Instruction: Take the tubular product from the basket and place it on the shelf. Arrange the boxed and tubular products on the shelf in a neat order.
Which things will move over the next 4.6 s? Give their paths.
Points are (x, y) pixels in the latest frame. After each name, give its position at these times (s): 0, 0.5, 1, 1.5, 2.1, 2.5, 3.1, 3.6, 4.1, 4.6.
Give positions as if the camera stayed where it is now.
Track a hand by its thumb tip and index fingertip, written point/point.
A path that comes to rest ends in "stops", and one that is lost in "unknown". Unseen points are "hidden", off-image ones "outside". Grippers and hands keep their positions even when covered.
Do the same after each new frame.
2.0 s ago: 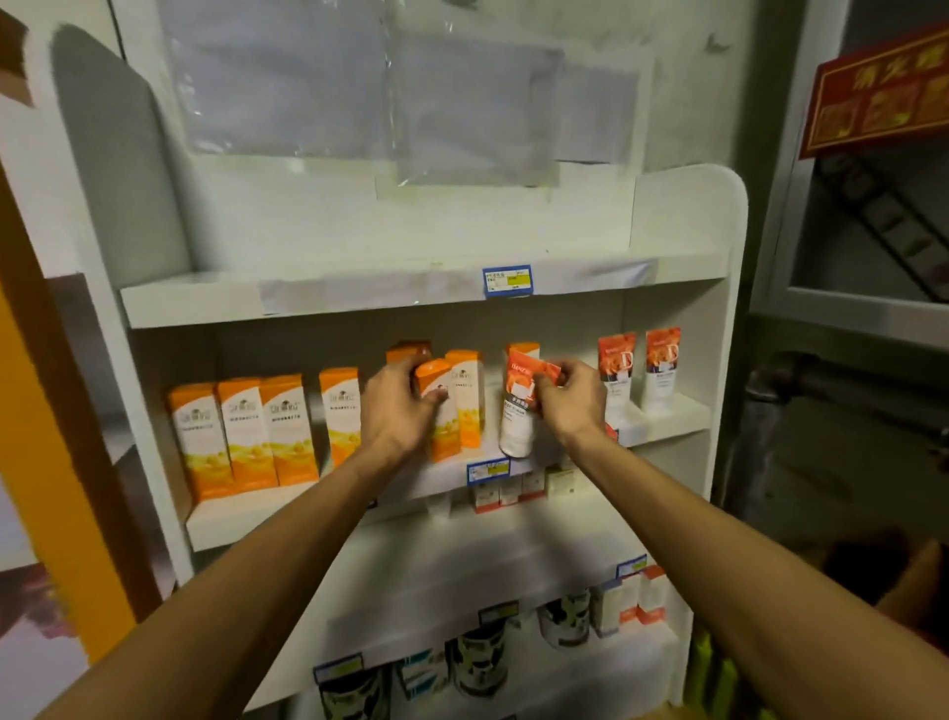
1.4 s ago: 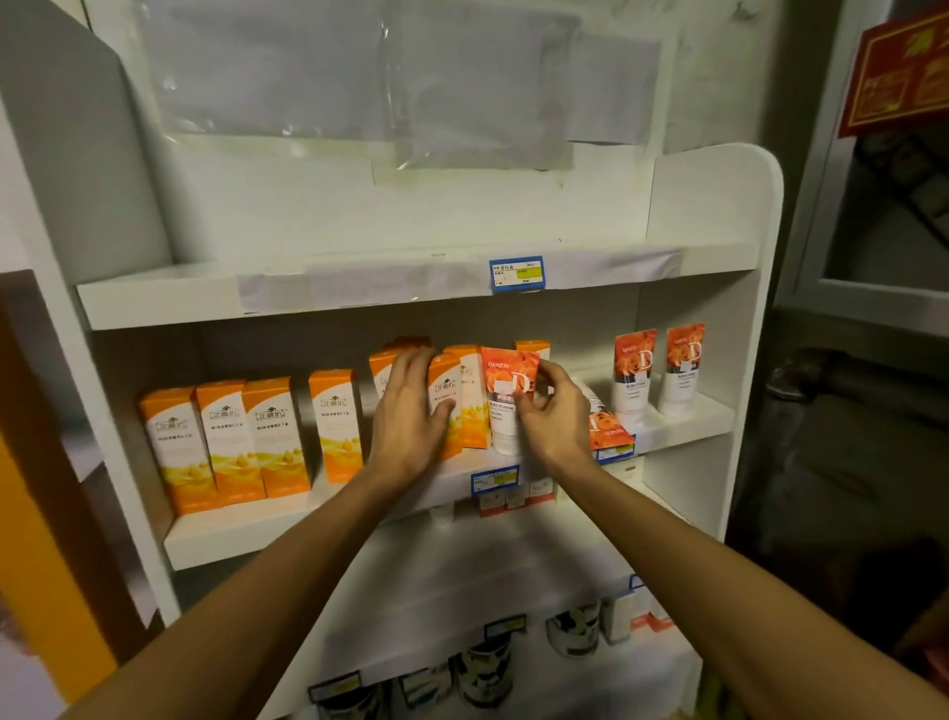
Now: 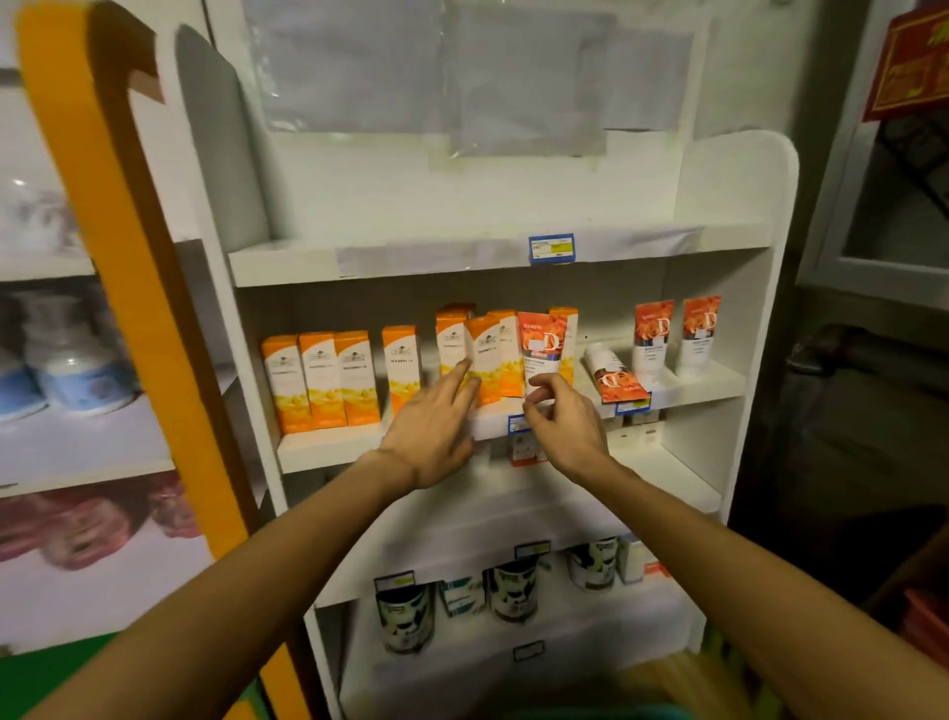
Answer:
orange and white box: (402, 368) (402, 368) (402, 368) (402, 368) (401, 362) (404, 369) (383, 385) (328, 391) (298, 395) (290, 392)
left hand: (476, 437)/(476, 371) (341, 424)/(325, 367) (328, 407)/(309, 348) (316, 363)/(317, 310) (299, 363)/(318, 323) (312, 372)/(313, 311) (282, 369)/(299, 308) (272, 427)/(262, 362) (284, 448)/(265, 379) (296, 430)/(275, 358)
right hand: (529, 400)/(531, 381) (424, 403)/(427, 384) (389, 391)/(406, 365) (349, 395)/(372, 372) (357, 393)/(377, 373) (395, 382)/(430, 364) (385, 400)/(400, 378) (330, 410)/(347, 388) (307, 415)/(318, 400) (312, 425)/(309, 409)

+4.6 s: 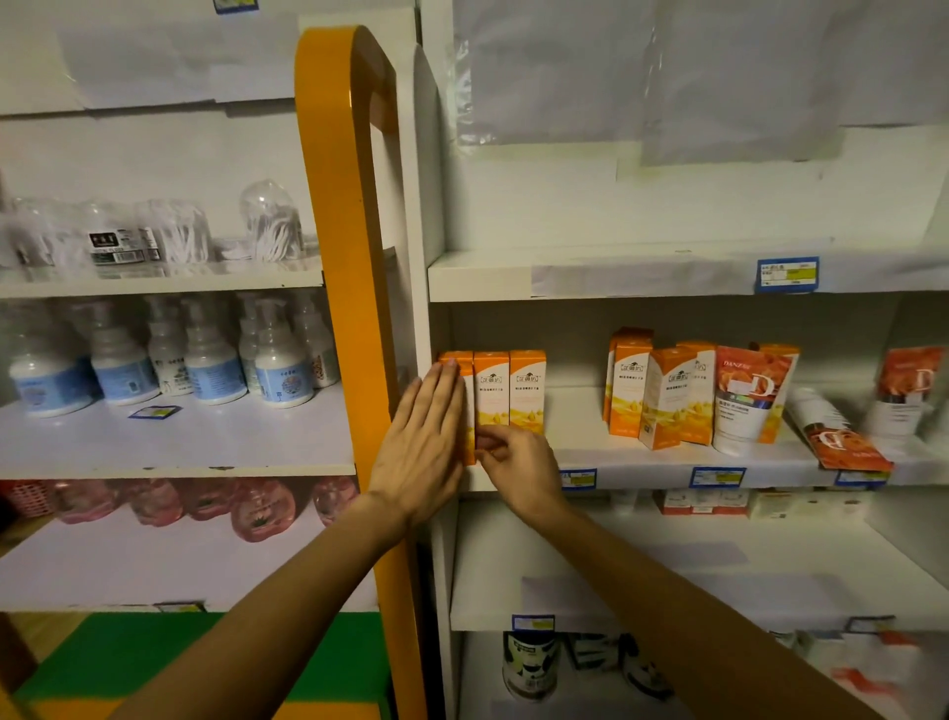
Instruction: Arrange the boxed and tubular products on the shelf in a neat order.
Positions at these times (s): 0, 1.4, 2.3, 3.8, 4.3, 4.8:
orange and white box: (629, 389) (629, 389) (629, 389) (603, 405) (586, 410) (560, 414)
orange and white box: (666, 398) (666, 398) (666, 398) (644, 402) (625, 409) (597, 410)
left hand: (466, 452)/(455, 376) (494, 420)/(466, 345) (628, 458)/(605, 393) (607, 418)/(589, 400) (591, 423)/(573, 406) (563, 430)/(548, 409)
right hand: (479, 448)/(474, 430) (530, 420)/(545, 398) (656, 428)/(681, 407) (621, 435)/(638, 417) (622, 440)/(633, 411) (598, 439)/(605, 417)

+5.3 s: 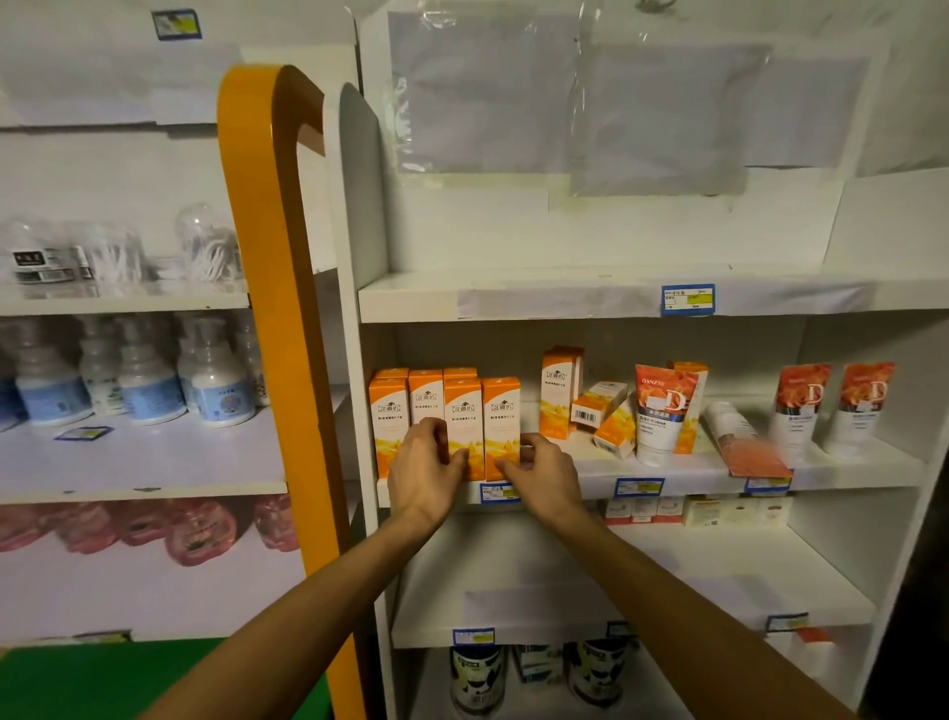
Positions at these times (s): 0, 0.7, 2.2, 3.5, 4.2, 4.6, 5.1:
orange and white box: (464, 429) (441, 428) (424, 426) stops
orange and white box: (501, 428) (479, 426) (460, 424) stops
orange and white box: (556, 396) (556, 396) (556, 396) (560, 389) (548, 393) (540, 391) (535, 393)
orange and white box: (598, 404) (598, 404) (598, 404) (616, 388) (604, 390) (596, 396) (588, 368)
left hand: (464, 446)/(447, 427) (438, 457)/(432, 470) (451, 469)/(450, 498) (576, 414)/(548, 400) (563, 426)/(537, 413) (552, 420)/(526, 411) (552, 425)/(526, 410)
right hand: (499, 455)/(512, 437) (469, 456)/(489, 430) (479, 453)/(506, 418) (602, 393)/(643, 394) (603, 398)/(614, 416) (605, 408)/(613, 410) (592, 410)/(595, 405)

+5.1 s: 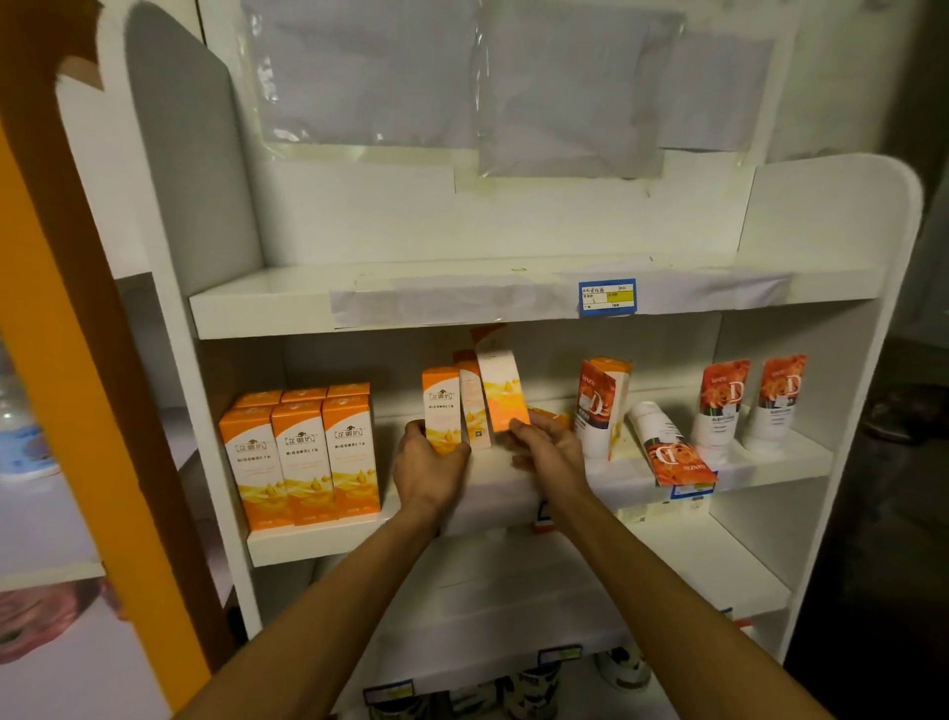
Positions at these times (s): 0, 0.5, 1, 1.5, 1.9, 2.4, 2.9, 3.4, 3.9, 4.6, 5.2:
orange and white box: (442, 411) (423, 423) (425, 424) (431, 426) (432, 427) (431, 429) (430, 436) (410, 433) (399, 435) stops
orange and white box: (501, 380) (461, 413) (466, 420) (471, 425) (472, 426) (469, 426) (468, 429) (451, 428) (437, 430) stops
left hand: (468, 443)/(438, 426) (446, 456)/(420, 443) (450, 459)/(418, 445) (452, 459)/(422, 446) (443, 463)/(426, 446) (449, 472)/(426, 447) (451, 506)/(425, 434) (389, 437)/(364, 367) (361, 455)/(332, 390) (369, 391)/(373, 366) (373, 393)/(376, 376)
right hand: (511, 423)/(515, 415) (464, 463)/(479, 448) (481, 456)/(489, 432) (473, 465)/(483, 436) (474, 457)/(486, 437) (471, 461)/(477, 438) (462, 456)/(472, 435) (450, 455)/(458, 434) (421, 466)/(441, 437) (408, 457)/(433, 432) (411, 473)/(438, 433)

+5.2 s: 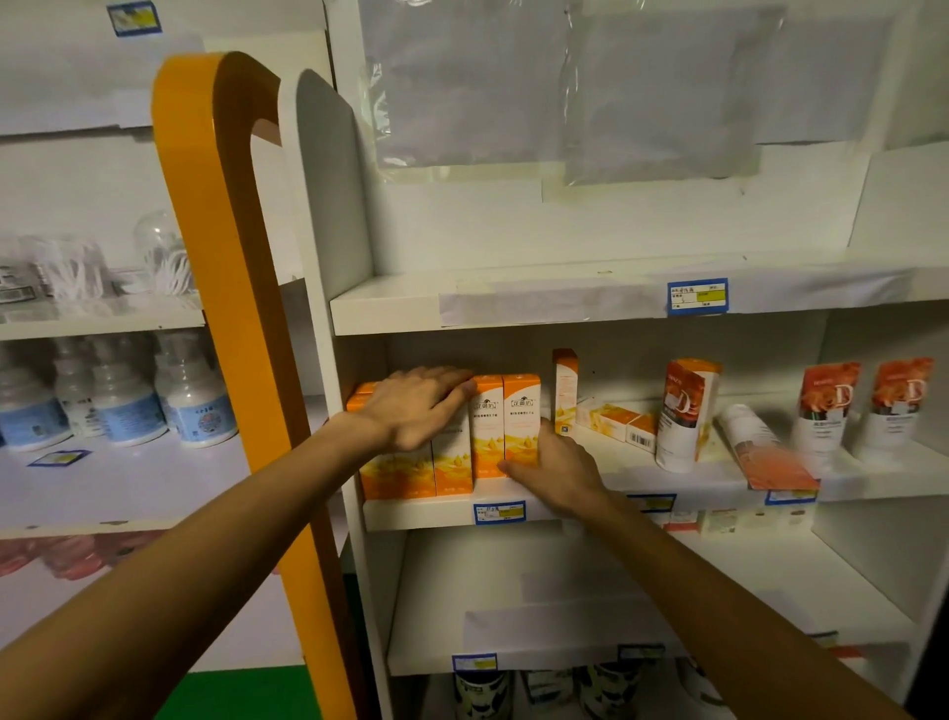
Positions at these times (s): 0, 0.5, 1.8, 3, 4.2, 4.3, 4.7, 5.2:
orange and white box: (522, 423) hidden (537, 411) stops
orange and white box: (565, 390) (565, 390) (560, 388) (592, 397) (610, 403) (609, 403) (617, 407) (618, 407)
orange and white box: (624, 426) (624, 426) (632, 425) (655, 411) (648, 414) (650, 408) stops
left hand: (471, 385)/(470, 371) (551, 397)/(543, 361) (593, 430)/(550, 412) (601, 420)/(584, 409) (611, 424)/(600, 412) (612, 424)/(600, 410) (617, 424)/(605, 399) (617, 424)/(605, 396)
right hand: (500, 461)/(524, 426) (575, 454)/(585, 422) (656, 418)/(656, 430) (640, 412)/(670, 417) (651, 419)/(651, 401) (657, 424)/(661, 400) (655, 426)/(667, 400) (651, 432)/(666, 402)

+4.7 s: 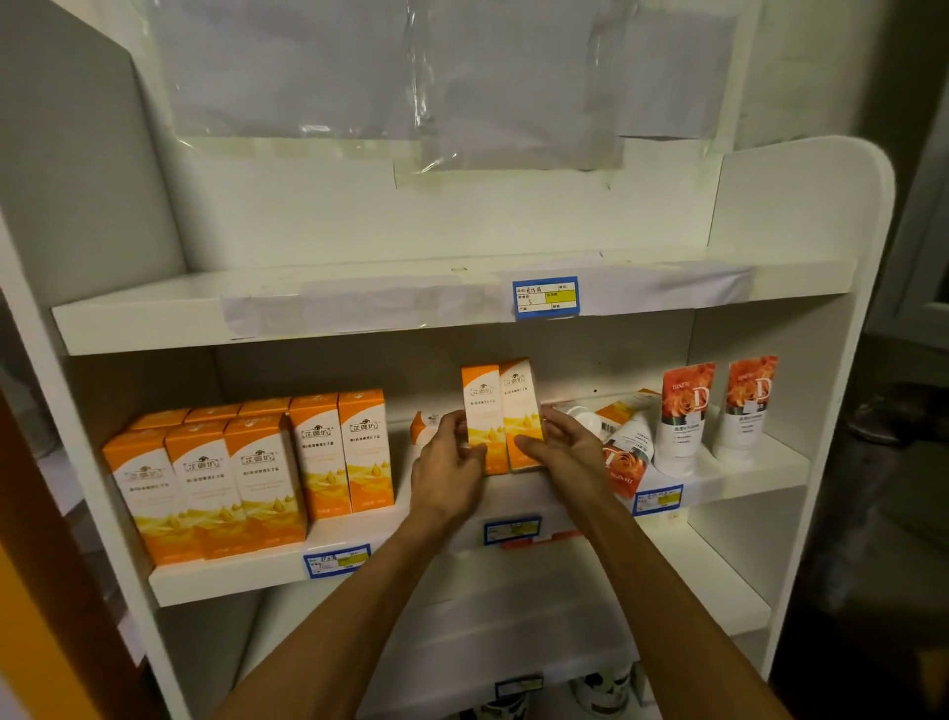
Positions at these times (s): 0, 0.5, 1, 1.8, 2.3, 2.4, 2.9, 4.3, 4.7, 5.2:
orange and white box: (485, 420) (478, 423) (461, 452) (427, 460) (400, 465) (394, 464) (353, 472) (320, 472) (317, 472) (309, 477)
orange and white box: (520, 414) (519, 419) (500, 449) (469, 457) (442, 463) (437, 462) (399, 465) (365, 465) (366, 463) (358, 469)
left hand: (482, 441)/(471, 412) (474, 444)/(465, 411) (451, 480)/(443, 439) (410, 480)/(402, 448) (380, 485)/(370, 464) (373, 485)/(365, 468) (341, 491)/(337, 519) (308, 501)/(326, 538) (310, 492)/(334, 539) (479, 494)/(482, 490)
right hand: (521, 440)/(536, 410) (512, 450)/(531, 413) (493, 478)/(511, 436) (466, 478)/(484, 440) (439, 484)/(461, 447) (434, 485)/(457, 449) (397, 497)/(419, 456) (331, 500)/(377, 450) (341, 507)/(381, 441) (525, 476)/(515, 441)

